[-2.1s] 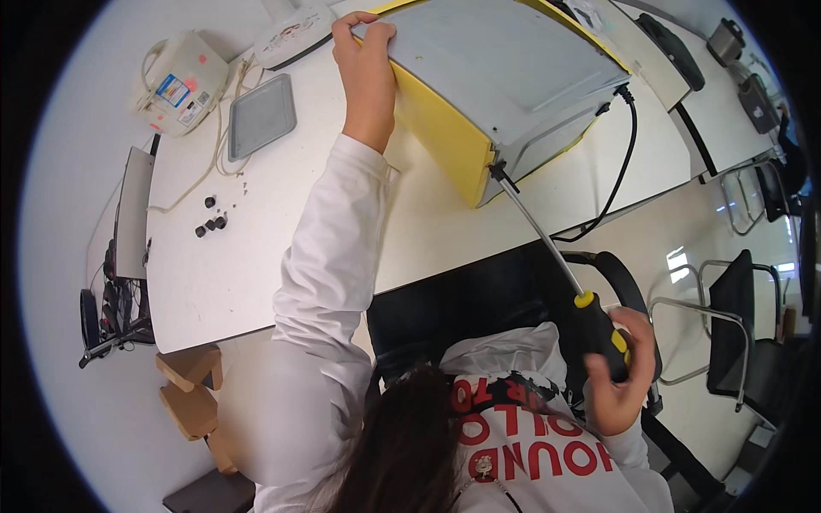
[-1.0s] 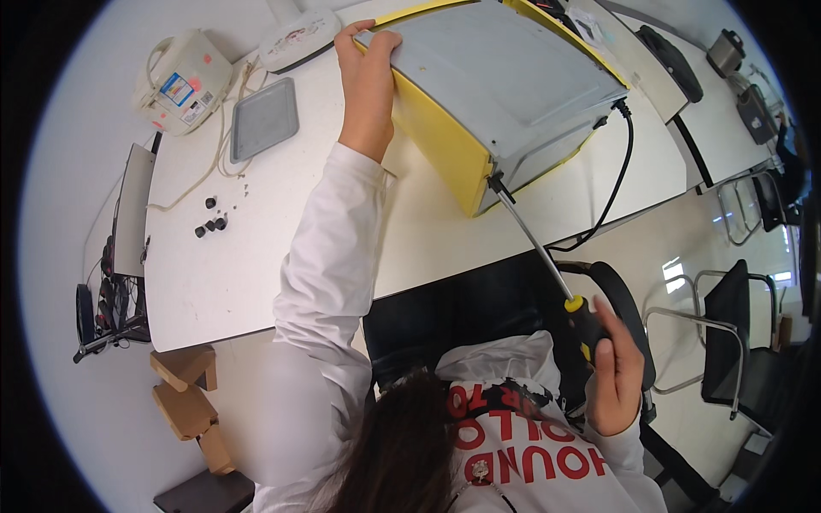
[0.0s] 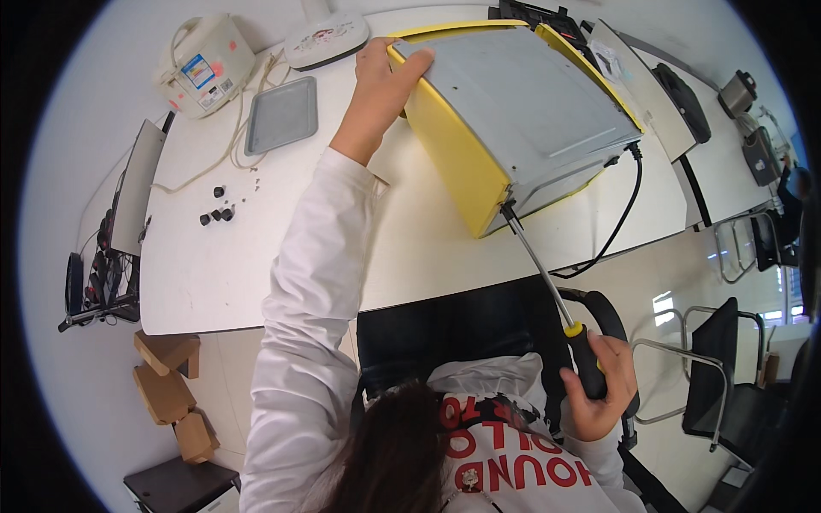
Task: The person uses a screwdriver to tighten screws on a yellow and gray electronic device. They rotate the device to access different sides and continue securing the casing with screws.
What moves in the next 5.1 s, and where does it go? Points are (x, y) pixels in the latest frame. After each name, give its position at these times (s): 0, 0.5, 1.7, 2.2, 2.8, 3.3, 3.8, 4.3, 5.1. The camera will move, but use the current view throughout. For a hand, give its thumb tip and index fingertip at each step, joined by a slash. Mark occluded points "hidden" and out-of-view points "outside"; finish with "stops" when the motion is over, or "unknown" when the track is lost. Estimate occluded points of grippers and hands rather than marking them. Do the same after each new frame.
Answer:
black and yellow screwdriver: (571, 327) (563, 330) (562, 327) (539, 343) (524, 351) (516, 352) (502, 343) (491, 346) (527, 371)
left hand: (430, 48)/(400, 42) (428, 44)/(398, 44) (420, 49)/(406, 56) (415, 143)/(409, 113) (531, 311)/(531, 305) (513, 297)/(526, 291) (503, 300)/(503, 293) (486, 283)/(500, 282) (458, 194)/(456, 190)
right hand: (574, 366)/(597, 327) (562, 367)/(583, 337) (557, 355)/(574, 319) (547, 380)/(532, 350) (548, 381)/(514, 354) (534, 434)/(501, 366) (487, 439)/(492, 354) (499, 440)/(479, 360) (533, 450)/(514, 382)

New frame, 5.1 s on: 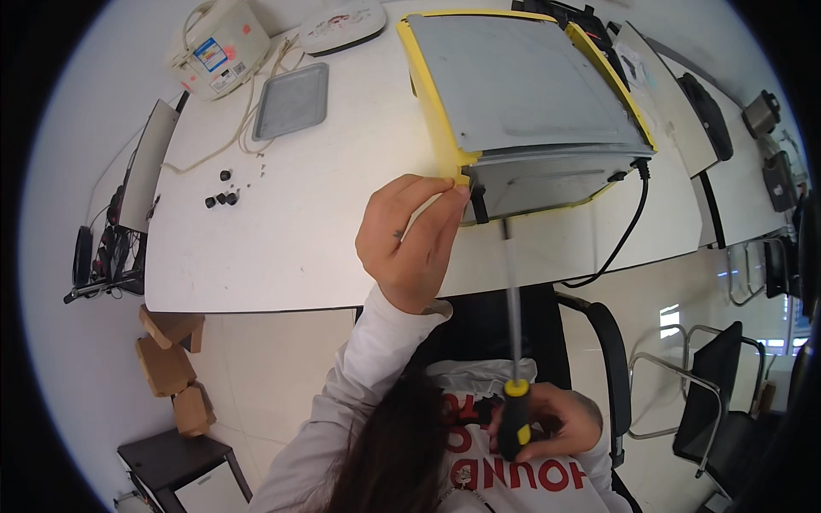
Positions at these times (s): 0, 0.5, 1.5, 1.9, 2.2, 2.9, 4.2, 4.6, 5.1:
black and yellow screwdriver: (516, 382) (582, 351) (658, 258) (660, 221) (660, 216) (654, 199) (628, 199) hidden hidden
left hand: (458, 196)/(455, 192) (446, 189)/(447, 186) (422, 190)/(431, 188) (452, 190)/(433, 190) (443, 187)/(438, 198) (443, 183)/(441, 207) (406, 172)/(393, 166) (410, 166)/(393, 161) (412, 169)/(396, 165)
right hand: (511, 463)/(500, 392) (554, 444)/(561, 353) (636, 318)/(649, 270) (644, 276)/(653, 235) (650, 261)/(653, 229) (651, 230)/(650, 211) (620, 209)/(636, 177) (621, 175)/(633, 108) (611, 173)/(618, 111)

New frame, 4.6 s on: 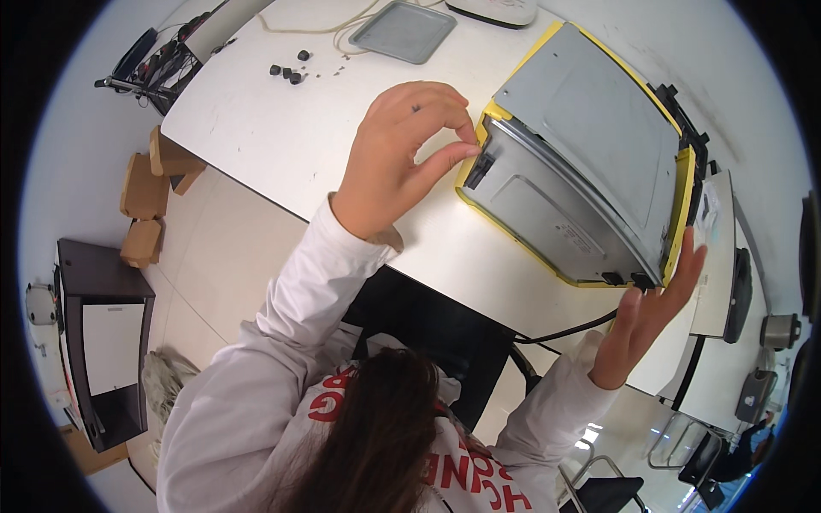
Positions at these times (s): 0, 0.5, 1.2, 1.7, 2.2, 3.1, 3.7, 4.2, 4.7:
left hand: (475, 150)/(463, 135) (474, 154)/(463, 141) (470, 144)/(463, 150) (464, 148)/(469, 141) (473, 144)/(473, 127) (459, 144)/(466, 133) (470, 143)/(462, 138) (468, 155)/(459, 146) (465, 143)/(454, 141)
right hand: (645, 287)/(692, 240) (637, 279)/(678, 234) stops

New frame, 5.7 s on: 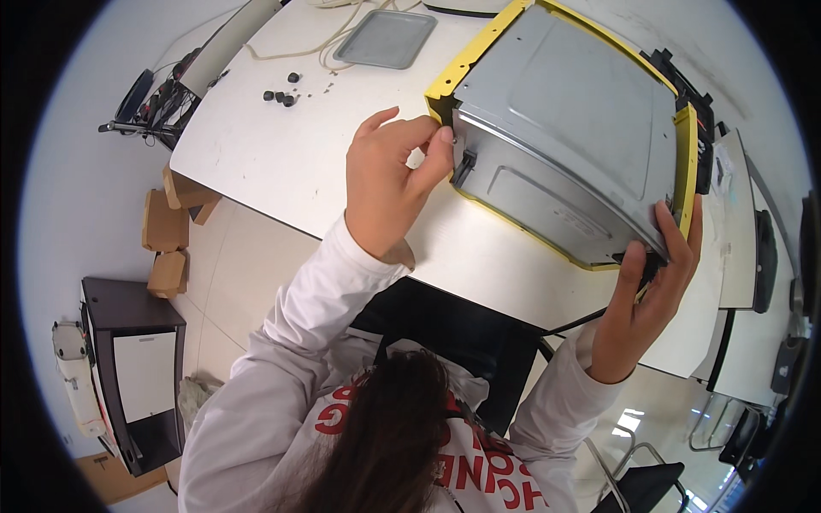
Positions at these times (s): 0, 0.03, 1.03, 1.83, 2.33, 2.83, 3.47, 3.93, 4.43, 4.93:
yellow and gray toaster oven: (564, 139) (564, 139) (571, 129) (558, 102) (566, 104) (569, 95) (581, 100) (580, 97) (590, 109) (599, 117)
left hand: (448, 134)/(439, 150) (448, 133)/(440, 149) (388, 142)/(379, 148) (378, 133)/(366, 133) (470, 133)/(504, 85) (453, 137)/(498, 85) (447, 112)/(494, 88) (431, 104)/(486, 78) (436, 102)/(483, 65) (430, 97)/(478, 66)
right hand: (640, 239)/(660, 205) (639, 240)/(660, 206) (648, 247)/(668, 209) (561, 189)/(567, 103) (568, 193)/(565, 111) (577, 207)/(570, 121) (565, 195)/(570, 122) (621, 223)/(644, 152) (648, 234)/(668, 201) (629, 260)/(687, 204)

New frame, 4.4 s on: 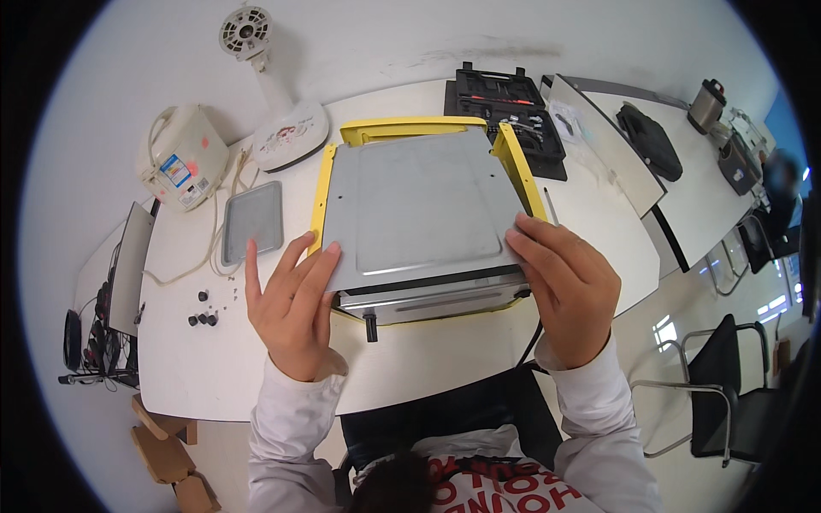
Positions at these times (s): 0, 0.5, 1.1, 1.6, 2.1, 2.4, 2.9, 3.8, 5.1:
yellow and gray toaster oven: (423, 218) (433, 219) (438, 218) (441, 219) (436, 220) (431, 221) (422, 217) (409, 222) (359, 248)
left hand: (321, 283)/(333, 242) (314, 284)/(331, 245) (306, 291)/(331, 247) (305, 299)/(344, 263) (325, 310)/(356, 277) (329, 306)/(362, 280) (333, 316)/(359, 284) (330, 252)/(350, 209) (399, 320)/(363, 282)
right hand: (525, 262)/(520, 234) (526, 288)/(536, 223) (524, 284)/(529, 233) (525, 284)/(532, 241) (526, 282)/(531, 244) (544, 271)/(544, 231) (538, 222)/(522, 182) (532, 210)/(526, 176) (417, 284)/(364, 248)

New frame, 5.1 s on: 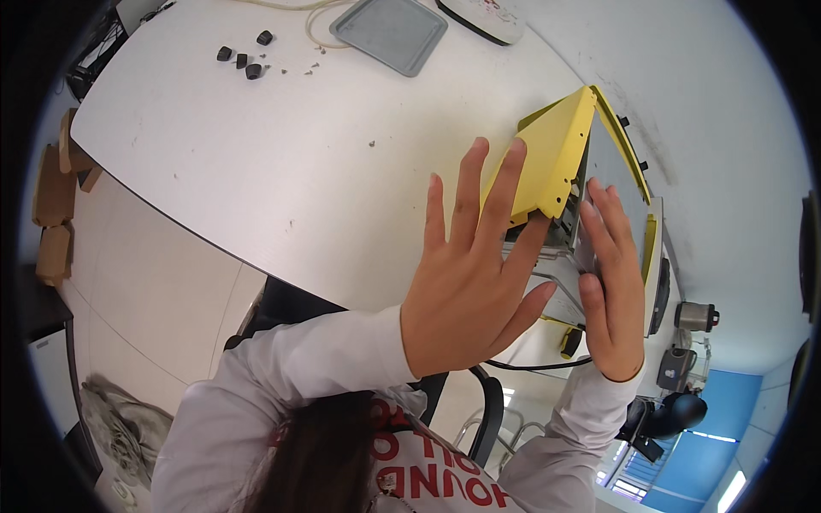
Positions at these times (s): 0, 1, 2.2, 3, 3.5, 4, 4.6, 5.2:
yellow and gray toaster oven: (571, 199) (571, 191) (579, 193) (599, 202) (602, 209) (604, 209) (611, 208) (611, 204)
left hand: (541, 285)/(532, 219) (552, 271)/(548, 239) (556, 273)/(547, 242) (529, 266)/(552, 184) (533, 251)/(556, 201) (539, 245)/(565, 203) (537, 245)/(571, 222) (560, 199)/(589, 141)
right hand: (583, 274)/(580, 207) (582, 262)/(582, 196) (575, 264)/(583, 199) (556, 264)/(588, 220) (550, 263)/(584, 224) (544, 263)/(585, 222) (535, 263)/(582, 237) (525, 279)/(575, 243)

